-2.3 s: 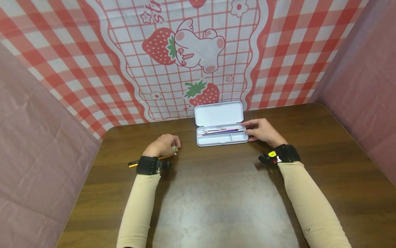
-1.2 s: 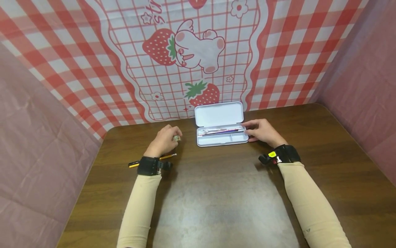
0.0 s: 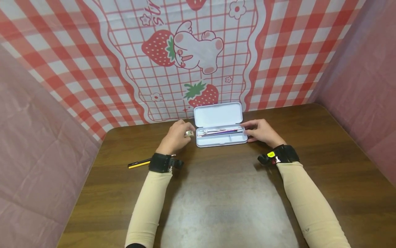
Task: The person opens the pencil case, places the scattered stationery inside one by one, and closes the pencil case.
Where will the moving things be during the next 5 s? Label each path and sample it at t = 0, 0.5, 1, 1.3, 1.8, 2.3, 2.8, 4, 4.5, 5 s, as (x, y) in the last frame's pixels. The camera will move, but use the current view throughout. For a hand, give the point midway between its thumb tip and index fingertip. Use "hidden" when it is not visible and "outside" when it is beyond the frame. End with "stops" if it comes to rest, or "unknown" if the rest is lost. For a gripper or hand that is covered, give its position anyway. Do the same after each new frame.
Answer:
small yellowish eraser: (189, 134) (197, 132) (204, 133) (209, 133) (220, 134) (229, 134) (234, 137) (240, 138) stops
left hand: (195, 134) (202, 132) (209, 133) (214, 134) (224, 134) (234, 135) (237, 138) (242, 142) (242, 142) (238, 139)

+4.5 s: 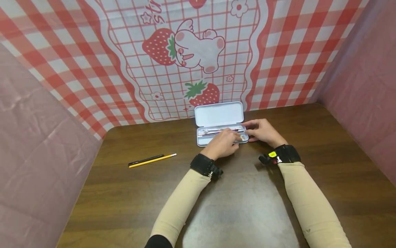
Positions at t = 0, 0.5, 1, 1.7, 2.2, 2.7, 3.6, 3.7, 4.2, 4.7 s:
left hand: (243, 142) (239, 139) (229, 141) (211, 140) (194, 139) (182, 140) (177, 155) stops

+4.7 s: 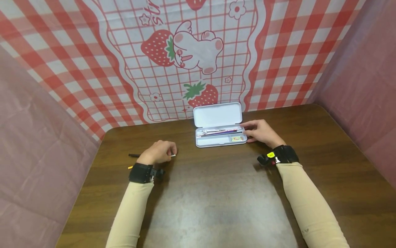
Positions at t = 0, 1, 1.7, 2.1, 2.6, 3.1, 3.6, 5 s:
yellow pencil: (153, 161) (162, 152) (166, 140) (168, 137) (174, 128) (184, 129) (193, 130) (212, 130)
left hand: (177, 156) (184, 145) (179, 133) (183, 131) (192, 122) (207, 126) (217, 127) (236, 128)

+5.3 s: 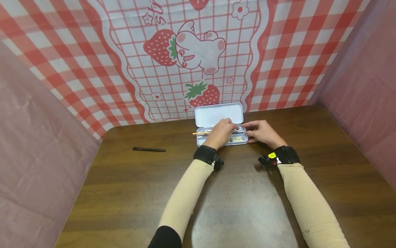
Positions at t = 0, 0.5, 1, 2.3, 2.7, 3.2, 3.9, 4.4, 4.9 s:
left hand: (238, 129) (240, 131) (241, 130) (234, 128) (223, 128) (212, 131) (199, 132) (189, 134) (178, 134)

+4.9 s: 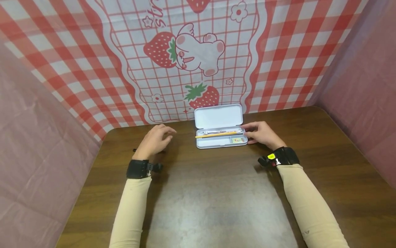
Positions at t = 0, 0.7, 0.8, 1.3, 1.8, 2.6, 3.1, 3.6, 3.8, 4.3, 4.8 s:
black pen: (135, 150) (135, 150) (135, 150) (155, 151) (156, 151) (156, 141) (160, 137) (171, 134) (176, 133) (185, 135) (194, 135)
left hand: (178, 135) (165, 143) (164, 143) (160, 151) (160, 151) (160, 141) (165, 136) (177, 134) (182, 133) (191, 134) (198, 134)

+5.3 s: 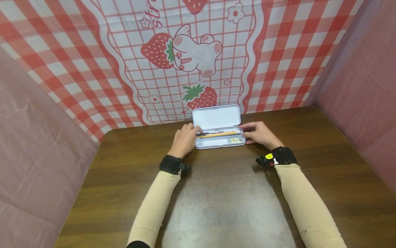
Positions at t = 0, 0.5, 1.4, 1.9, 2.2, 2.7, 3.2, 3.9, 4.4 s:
black pen: (197, 134) (205, 132) (219, 138) (218, 140) (216, 140) (216, 139) (216, 138) (219, 133) (218, 128)
left hand: (202, 134) (210, 130) (225, 136) (222, 138) (221, 138) (221, 137) (221, 137) (223, 132) (223, 127)

